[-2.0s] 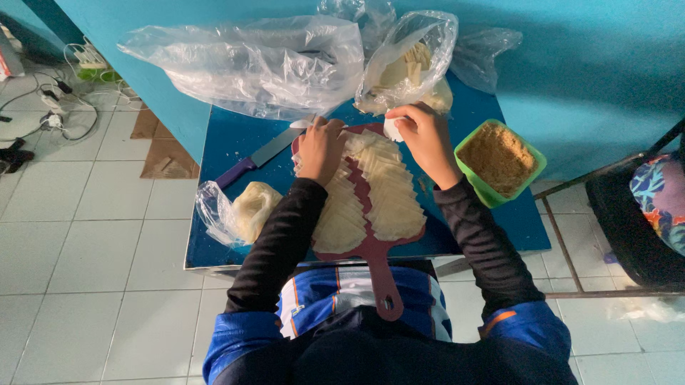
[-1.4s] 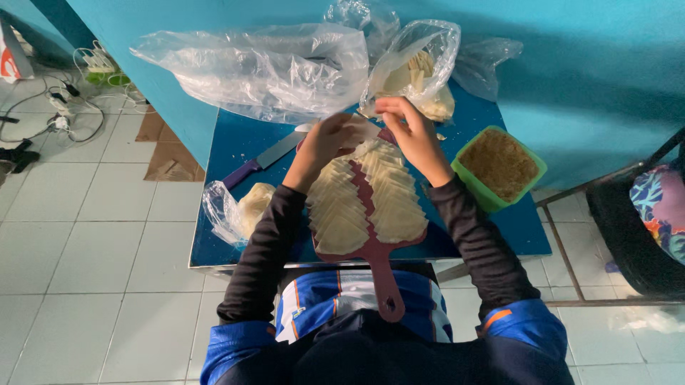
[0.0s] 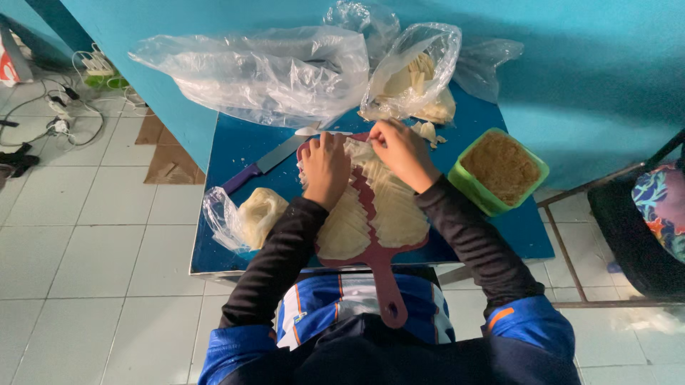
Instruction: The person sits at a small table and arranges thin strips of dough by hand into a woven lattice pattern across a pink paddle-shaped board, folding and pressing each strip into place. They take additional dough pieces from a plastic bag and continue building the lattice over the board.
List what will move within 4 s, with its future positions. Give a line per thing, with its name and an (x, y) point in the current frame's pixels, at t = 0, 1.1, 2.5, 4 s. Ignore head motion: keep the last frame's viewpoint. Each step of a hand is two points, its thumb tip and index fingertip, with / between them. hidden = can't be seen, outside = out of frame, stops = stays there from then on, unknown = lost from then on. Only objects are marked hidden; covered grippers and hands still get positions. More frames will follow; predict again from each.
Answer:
stack of thin dough wrappers: (422, 71) (406, 73) (364, 161) (323, 165)
left hand: (347, 152)/(343, 137) (332, 141)/(338, 130) (357, 158)/(369, 148) (307, 124)/(330, 127)
right hand: (371, 139)/(374, 134) (400, 63)/(407, 41) (376, 150)/(378, 142) (379, 131)/(381, 126)

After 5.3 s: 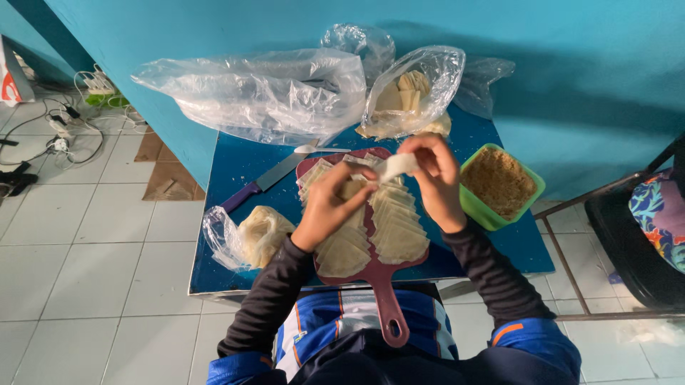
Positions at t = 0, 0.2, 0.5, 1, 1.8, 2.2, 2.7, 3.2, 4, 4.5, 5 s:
stack of thin dough wrappers: (352, 190) (360, 202) (357, 205) (338, 185) hidden hidden (336, 202) (333, 208) hidden hidden hidden
thin dough wrapper: (397, 166) (407, 182) (402, 183) (382, 164) (355, 179) (355, 180) (368, 167) (376, 170) (357, 184) stops
left hand: (372, 189)/(370, 176) (383, 202)/(380, 192) (382, 205)/(378, 197) (352, 177)/(347, 170) (342, 190)/(345, 176) (340, 187)/(344, 178) (346, 177)/(351, 168) (345, 180)/(354, 174) (342, 188)/(347, 181) stops
right hand: (406, 159)/(410, 149) (416, 175)/(422, 167) (412, 174)/(414, 167) (396, 155)/(392, 147) (363, 176)/(361, 159) (360, 169)/(358, 157) (386, 153)/(378, 146) (394, 157)/(385, 146) (369, 174)/(363, 161) stops

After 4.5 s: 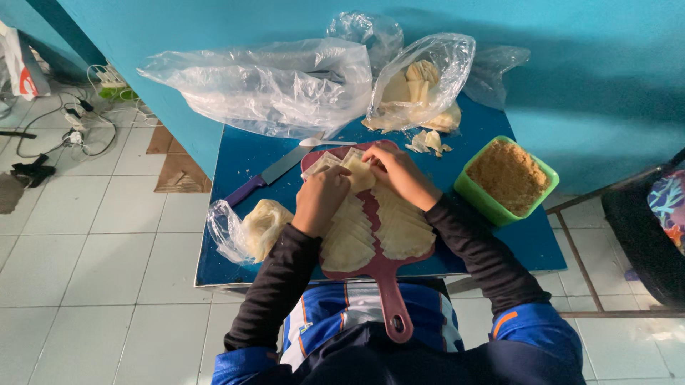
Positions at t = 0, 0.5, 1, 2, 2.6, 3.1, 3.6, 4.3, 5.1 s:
stack of thin dough wrappers: hidden hidden (343, 182) (355, 147) (352, 147) (344, 155) (339, 198) (330, 201) hidden
thin dough wrapper: hidden hidden hidden hidden hidden (367, 162) (374, 153) (362, 167) (364, 176)
left hand: (344, 178)/(350, 174) (346, 180)/(350, 174) (338, 153)/(333, 142) (349, 163)/(357, 144) (351, 157)/(355, 152) (343, 158)/(348, 142) (344, 147)/(366, 158) (349, 166)/(345, 160) (348, 173)/(340, 164)
right hand: (371, 170)/(366, 157) (375, 170)/(369, 158) (368, 158)/(364, 147) (362, 178)/(365, 159) (365, 170)/(366, 156) (375, 148)/(372, 147) (381, 148)/(376, 148) (375, 156)/(376, 155) (374, 178)/(378, 164)

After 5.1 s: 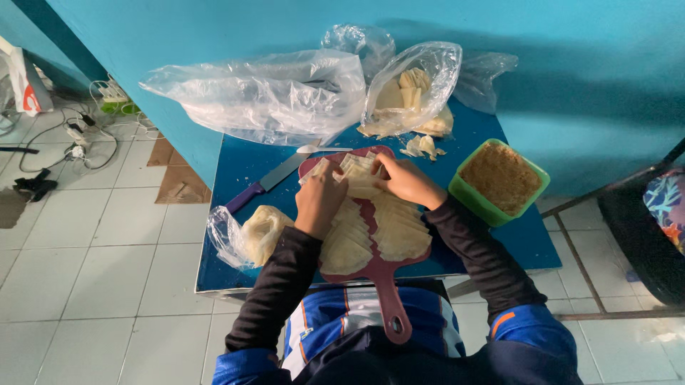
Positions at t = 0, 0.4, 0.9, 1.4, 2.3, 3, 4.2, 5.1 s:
stack of thin dough wrappers: hidden hidden hidden hidden (347, 178) (353, 158) (348, 162) (343, 210)
left hand: (346, 179)/(338, 170) (346, 187)/(342, 179) (346, 188)/(343, 176) (347, 188)/(352, 178) (344, 154)/(342, 149) (355, 169)/(355, 161) (355, 172)/(354, 152) (370, 185)/(373, 170)
right hand: (372, 184)/(375, 170) (372, 185)/(376, 172) (372, 188)/(373, 170) (375, 194)/(356, 176) (367, 181)/(357, 163) (364, 164)/(369, 144) (364, 170)/(362, 162) (381, 157)/(379, 156)

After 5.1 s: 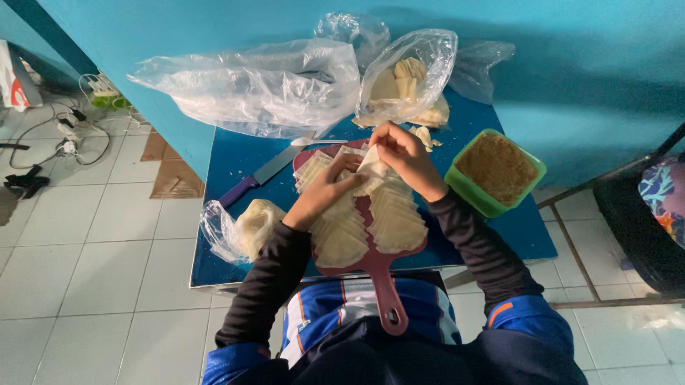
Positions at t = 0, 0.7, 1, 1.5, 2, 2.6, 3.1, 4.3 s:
stack of thin dough wrappers: (339, 203) (340, 194) (341, 190) (341, 183) (350, 157) (345, 157) (346, 158) (335, 187)
thin dough wrapper: (371, 164) (357, 182) (358, 185) (360, 188) (360, 188) (360, 188) (360, 188) hidden
left hand: (366, 177)/(368, 162) (346, 189)/(342, 176) (346, 192)/(346, 180) (338, 160)/(343, 147) (351, 169)/(347, 155) (351, 168)/(344, 157) (353, 170)/(338, 164) (322, 152)/(350, 164)
right hand: (377, 149)/(375, 148) (365, 180)/(368, 166) (366, 181)/(368, 167) (356, 172)/(355, 158) (360, 169)/(359, 145) (361, 163)/(363, 151) (362, 165)/(363, 161) (377, 149)/(379, 145)

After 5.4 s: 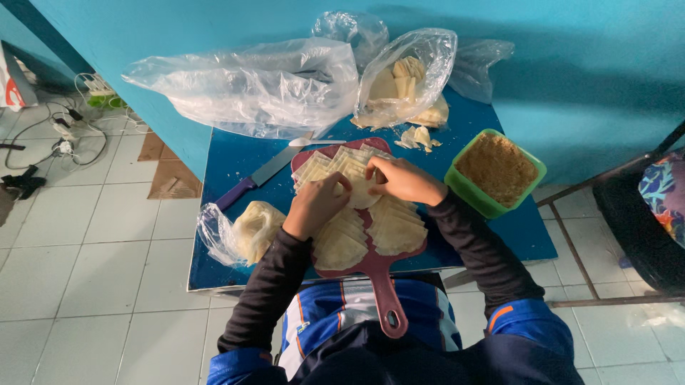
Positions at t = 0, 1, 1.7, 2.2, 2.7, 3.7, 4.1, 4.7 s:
stack of thin dough wrappers: hidden (349, 164) (346, 161) (348, 165) (343, 158) (318, 186) (325, 185) hidden
thin dough wrapper: hidden hidden hidden hidden (357, 165) (367, 172) (356, 169) (362, 197)
left hand: (350, 194)/(346, 186) (346, 183)/(346, 148) (350, 173)/(347, 154) (352, 179)/(349, 162) (345, 171)/(341, 157) (314, 149)/(330, 151) (343, 176)/(343, 166) (347, 201)/(349, 189)
right hand: (369, 193)/(371, 176) (359, 177)/(354, 149) (365, 160)/(365, 145) (366, 158)/(365, 147) (371, 163)/(371, 159) (370, 159)/(372, 158) (368, 160)/(367, 160) (367, 201)/(372, 184)

